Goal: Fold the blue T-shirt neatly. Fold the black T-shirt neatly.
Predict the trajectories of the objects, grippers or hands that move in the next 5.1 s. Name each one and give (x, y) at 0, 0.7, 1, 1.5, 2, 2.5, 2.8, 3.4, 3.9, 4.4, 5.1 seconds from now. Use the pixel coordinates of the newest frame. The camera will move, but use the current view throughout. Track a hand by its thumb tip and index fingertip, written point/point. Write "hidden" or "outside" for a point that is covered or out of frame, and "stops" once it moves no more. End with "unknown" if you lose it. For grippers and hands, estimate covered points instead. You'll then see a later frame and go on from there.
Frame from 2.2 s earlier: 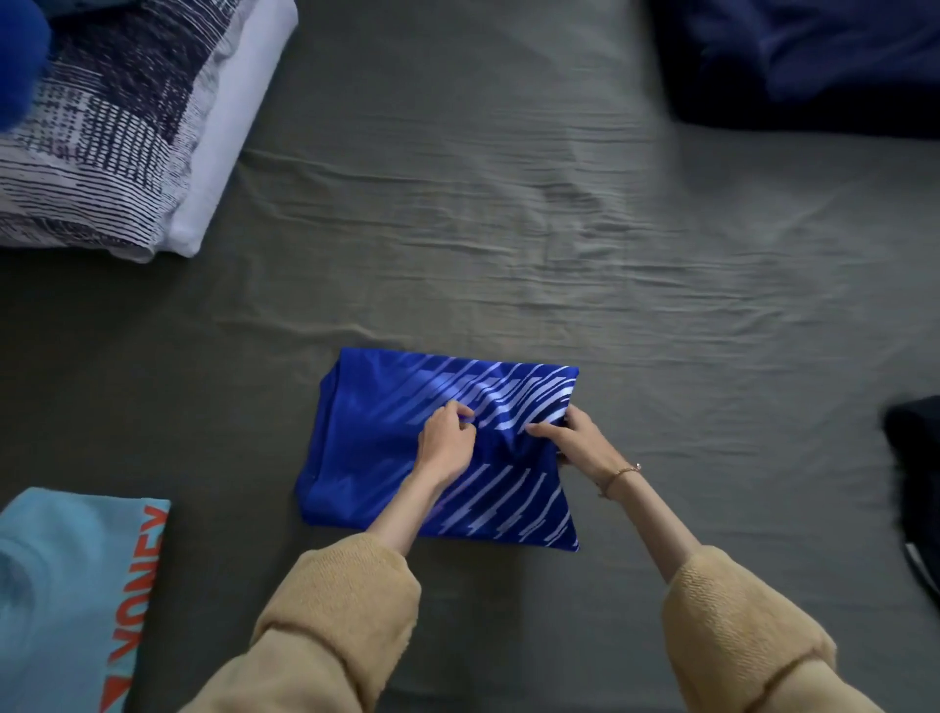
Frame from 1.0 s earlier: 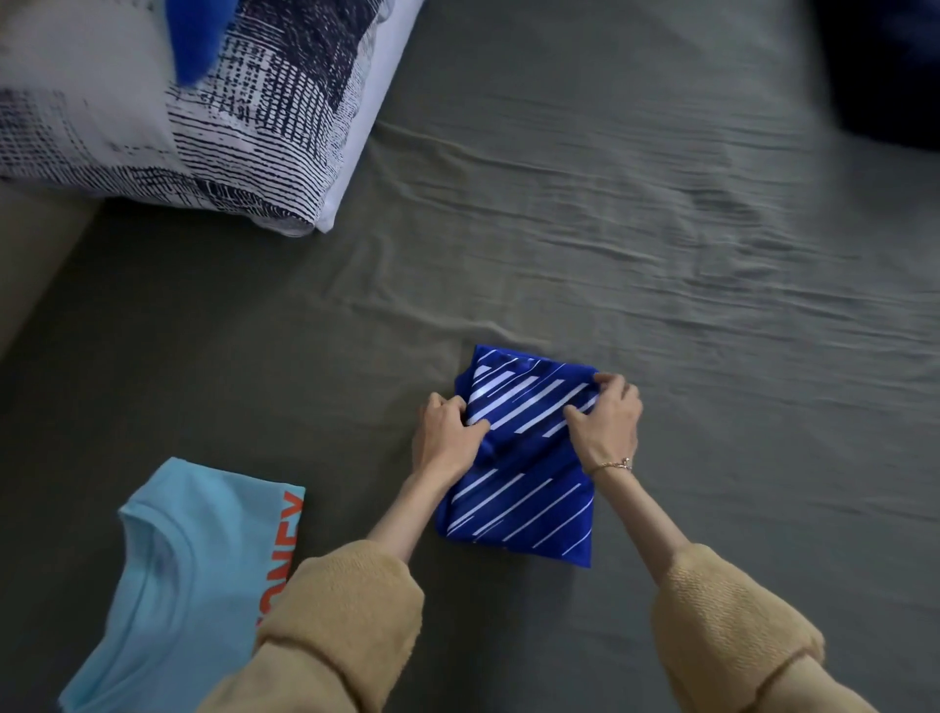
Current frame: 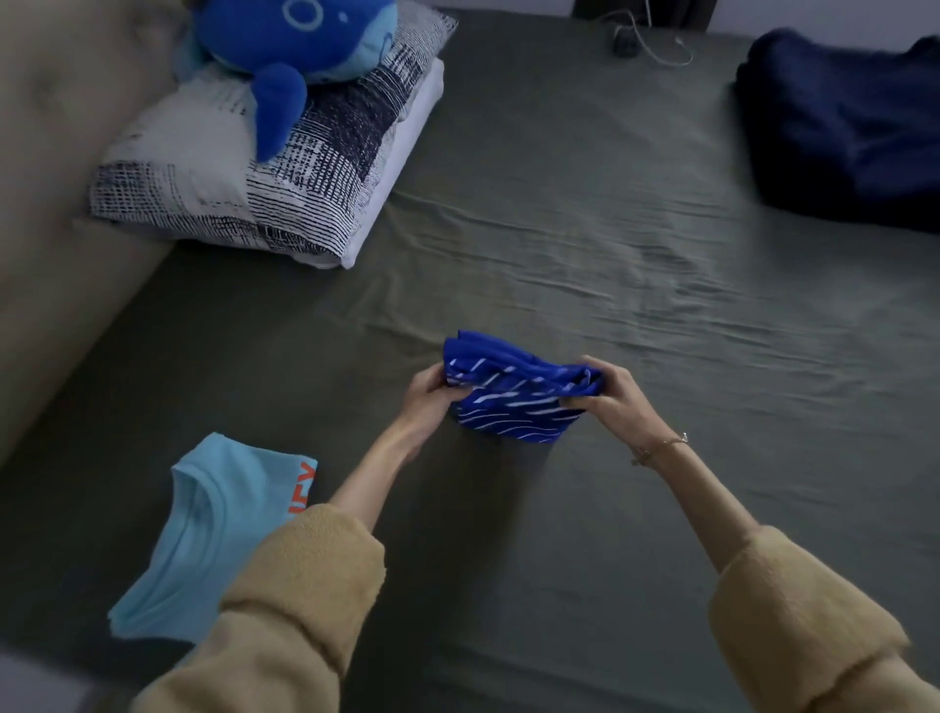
blue T-shirt with white stripes: (517, 391) (502, 545) (502, 549) (355, 561) (167, 564) (205, 549) (183, 560) (190, 547) stops
left hand: (466, 393)/(471, 370) (436, 529)/(425, 539) (446, 555)/(438, 541) (302, 542)/(304, 514) (128, 557)/(135, 535) (137, 572)/(142, 568) (148, 542)/(110, 529) (222, 481)/(185, 453) (542, 400)/(530, 366) outside outside
right hand: (560, 406)/(558, 386) (569, 573)/(548, 556) (536, 531)/(540, 526) (400, 517)/(381, 500) (237, 524)/(237, 494) (281, 490)/(301, 476) (267, 478)/(289, 428) (246, 465)/(252, 425) (586, 391)/(601, 341) outside outside

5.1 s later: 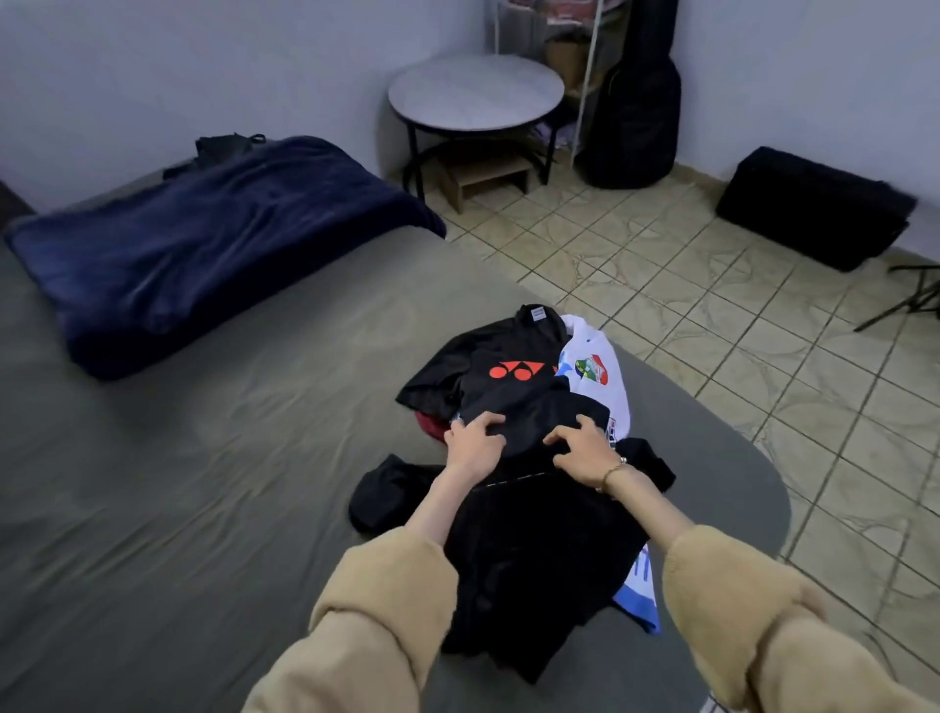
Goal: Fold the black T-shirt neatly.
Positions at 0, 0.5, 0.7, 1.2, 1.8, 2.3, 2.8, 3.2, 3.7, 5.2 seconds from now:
black T-shirt with white lettering: (529, 537) (528, 509) (517, 516) (397, 578) outside outside outside outside hidden hidden
left hand: (498, 441)/(501, 417) (487, 407)/(492, 410) (467, 399)/(472, 413) (300, 342)/(301, 367) outside unknown
right hand: (558, 458)/(544, 440) (561, 427)/(562, 410) (539, 413)/(534, 409) (390, 362)/(411, 364) outside/(3, 666) outside outside outside outside outside

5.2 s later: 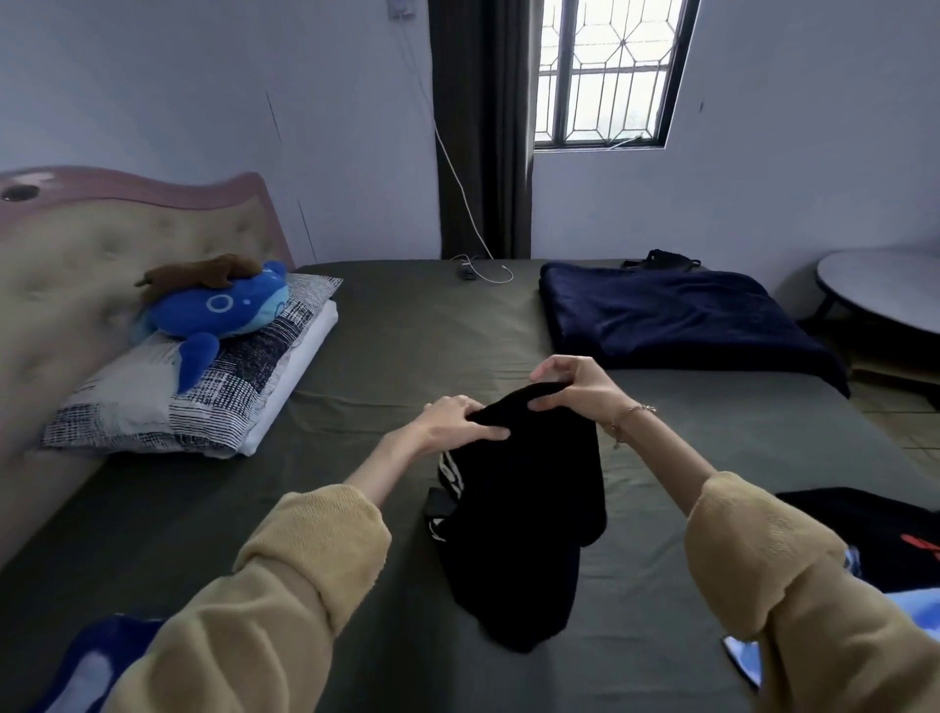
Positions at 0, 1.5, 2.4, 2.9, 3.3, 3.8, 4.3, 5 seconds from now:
black T-shirt with white lettering: (521, 507) (483, 511) (486, 324) (481, 453) (494, 543) (497, 554) (502, 576) (502, 577)
left hand: (511, 431)/(498, 429) (373, 437)/(340, 457) (387, 304)/(388, 277) (368, 538)/(368, 522) (363, 665)/(360, 666) (397, 674)/(399, 678) (408, 711)/(406, 701) (431, 663)/(429, 669)
right hand: (534, 408)/(533, 383) (608, 462)/(597, 477) (607, 289)/(615, 261) (605, 512)/(615, 519) (639, 661)/(647, 646) (679, 688)/(691, 678) outside (680, 692)/(674, 679)

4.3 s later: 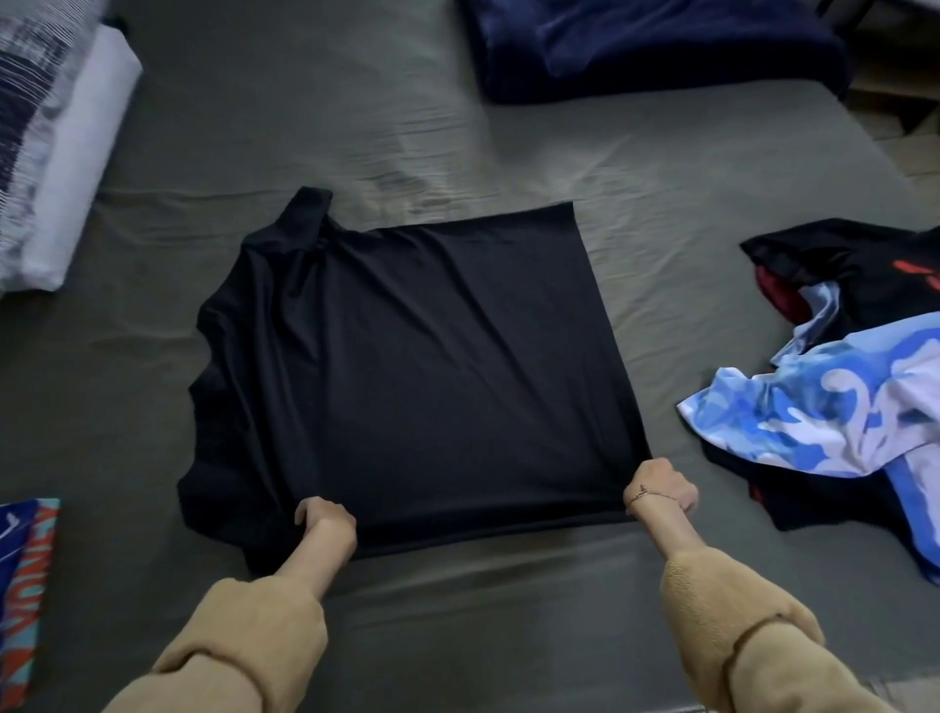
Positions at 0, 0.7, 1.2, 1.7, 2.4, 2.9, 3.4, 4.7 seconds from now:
black T-shirt with white lettering: (426, 385) (427, 386) (423, 392) (404, 390) (340, 369) (297, 374) (292, 386) (316, 417)
left hand: (334, 537)/(336, 524) (353, 487)/(356, 491) (256, 472)/(254, 462) (211, 416)/(196, 412) (201, 418)/(187, 421) (154, 451)/(167, 451) (154, 490)/(152, 474) (184, 553)/(185, 535)
right hand: (653, 505)/(658, 483) (629, 462)/(623, 450) (415, 476)/(413, 471) (247, 489)/(246, 468) (229, 317)/(219, 298) (177, 335)/(167, 328) (182, 462)/(179, 459) (239, 582)/(254, 575)

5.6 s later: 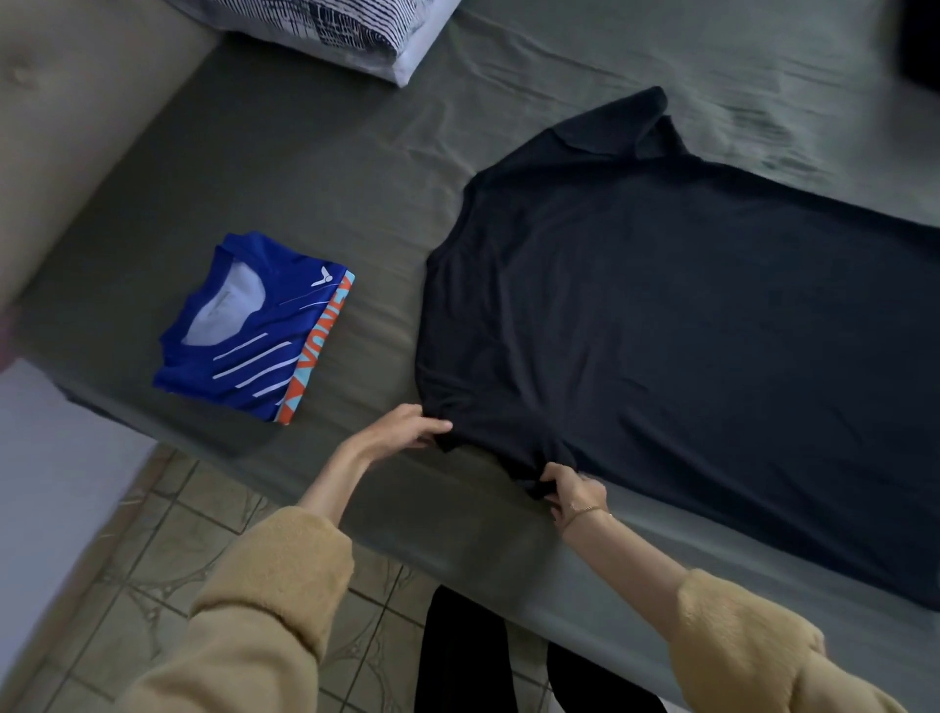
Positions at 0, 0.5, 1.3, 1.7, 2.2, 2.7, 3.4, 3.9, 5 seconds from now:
left hand: (450, 431)/(453, 431) (437, 465)/(425, 476) (430, 492)/(434, 483) (429, 491)/(419, 501) (428, 498)/(418, 503) (449, 499)/(428, 487) (428, 506)/(412, 504) (452, 347)/(449, 333) (430, 300)/(412, 287)
right hand: (533, 473)/(547, 481) (528, 502)/(538, 492) (552, 486)/(553, 477) (564, 475)/(567, 487) (577, 477)/(581, 474) (557, 484)/(581, 470) (561, 468)/(587, 454) (583, 405)/(581, 393) (587, 343)/(605, 312)

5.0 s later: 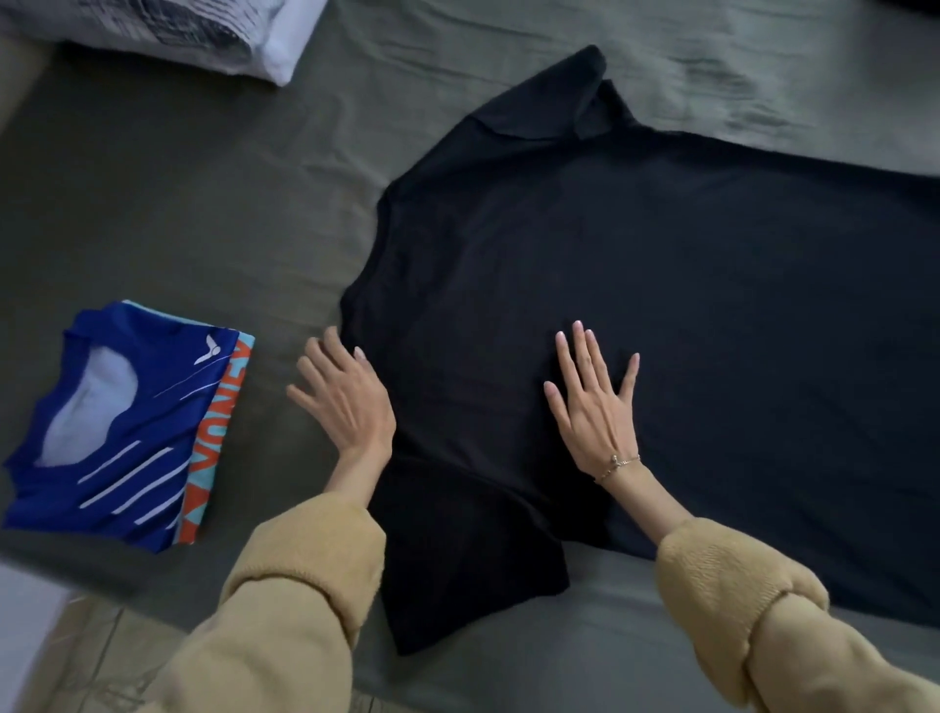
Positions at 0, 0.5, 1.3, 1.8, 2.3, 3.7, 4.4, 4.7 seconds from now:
black T-shirt with white lettering: (646, 353) (646, 353) (646, 353) (646, 353) (646, 353) (611, 261) stops
left hand: (354, 354)/(330, 340) (651, 441)/(635, 389) (849, 572)/(865, 509) (795, 401)/(767, 344) (699, 266)/(669, 223) (522, 78)/(518, 84) (526, 68)/(514, 87) (524, 64)/(505, 76)
right hand: (550, 379)/(566, 335) (783, 473)/(809, 430) outside (834, 439)/(833, 401) (782, 308)/(792, 270) (611, 107)/(626, 102) (630, 120)/(632, 99) (628, 120)/(628, 105)

